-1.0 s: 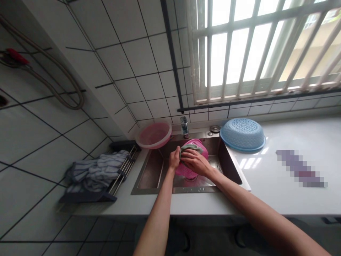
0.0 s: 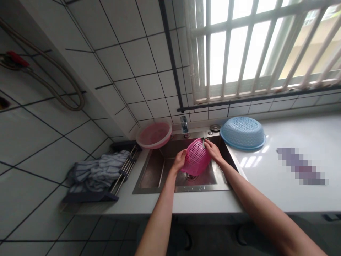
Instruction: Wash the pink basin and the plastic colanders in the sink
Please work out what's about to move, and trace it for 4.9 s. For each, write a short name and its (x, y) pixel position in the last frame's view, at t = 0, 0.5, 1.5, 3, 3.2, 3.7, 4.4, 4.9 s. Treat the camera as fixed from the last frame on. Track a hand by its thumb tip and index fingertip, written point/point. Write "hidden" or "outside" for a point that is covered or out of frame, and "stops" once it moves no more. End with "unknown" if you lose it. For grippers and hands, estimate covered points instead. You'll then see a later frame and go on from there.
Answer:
green cleaning cloth: (205, 142) (193, 144) (195, 142) (190, 147) (197, 145) (194, 146) (196, 144) (192, 148)
left hand: (186, 150)/(188, 157) (181, 147)/(184, 156) (176, 145)/(179, 157) (176, 145)/(179, 156) (179, 146)/(181, 155) (180, 147)/(182, 152) (183, 147)/(186, 154) (181, 148)/(182, 147)
right hand: (204, 143)/(203, 140) (191, 155)/(187, 149) (195, 150)/(192, 145) (189, 155)/(184, 152) (196, 149)/(192, 145) (195, 149)/(191, 144) (200, 145)/(196, 141) (196, 150)/(193, 145)

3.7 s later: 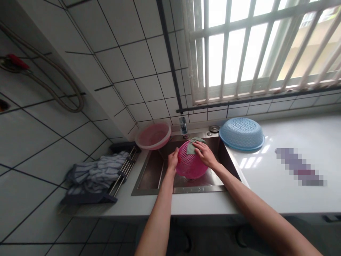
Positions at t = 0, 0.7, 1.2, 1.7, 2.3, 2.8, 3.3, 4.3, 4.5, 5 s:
left hand: (179, 148)/(182, 153) (182, 148)/(185, 154) (180, 149)/(181, 147) (179, 147)/(181, 157) (183, 147)/(183, 158) (182, 150)/(186, 149) (181, 147)/(185, 160) (187, 151)/(191, 154) (185, 152)/(188, 152) (181, 148)/(184, 156)
right hand: (194, 150)/(191, 145) (199, 146)/(196, 142) (195, 151)/(192, 146) (195, 151)/(192, 146) (197, 150)/(193, 146) (192, 157)/(186, 150) (195, 153)/(190, 147) (198, 150)/(193, 146) (194, 153)/(190, 148) (198, 149)/(193, 146)

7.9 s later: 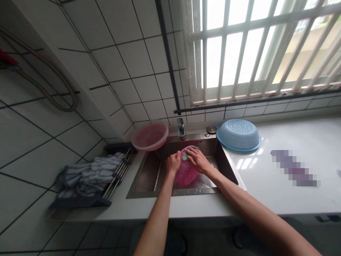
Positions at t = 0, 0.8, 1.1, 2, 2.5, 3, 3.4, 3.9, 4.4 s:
pink plastic colander: (187, 166) (193, 158) (193, 161) (191, 162) (191, 163) (187, 166) (189, 165) (189, 163) (191, 163)
green cleaning cloth: (187, 153) (197, 144) (191, 150) (186, 151) (193, 149) (186, 152) (187, 151) (193, 150) (191, 152)
left hand: (178, 151)/(181, 157) (181, 149)/(181, 159) (181, 152)/(183, 150) (176, 148)/(179, 160) (183, 151)/(185, 158) (177, 150)/(180, 158) (178, 149)/(179, 159) (178, 150)/(179, 158) (182, 150)/(184, 157)
right hand: (188, 158)/(184, 151) (200, 146)/(196, 141) (193, 154)/(189, 148) (185, 161)/(179, 157) (191, 155)/(188, 150) (183, 166)/(178, 157) (185, 164)/(181, 158) (190, 156)/(189, 147) (192, 153)/(189, 148)

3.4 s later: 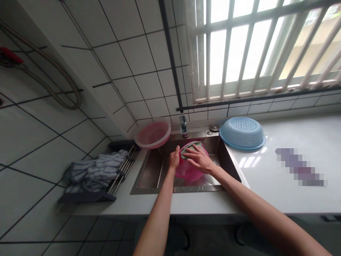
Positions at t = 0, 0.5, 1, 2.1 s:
green cleaning cloth: (190, 149) (196, 147) (194, 149) (197, 146)
right hand: (188, 161)/(183, 155) (193, 153)/(192, 144) (195, 150)/(191, 146) (191, 155)/(188, 150)

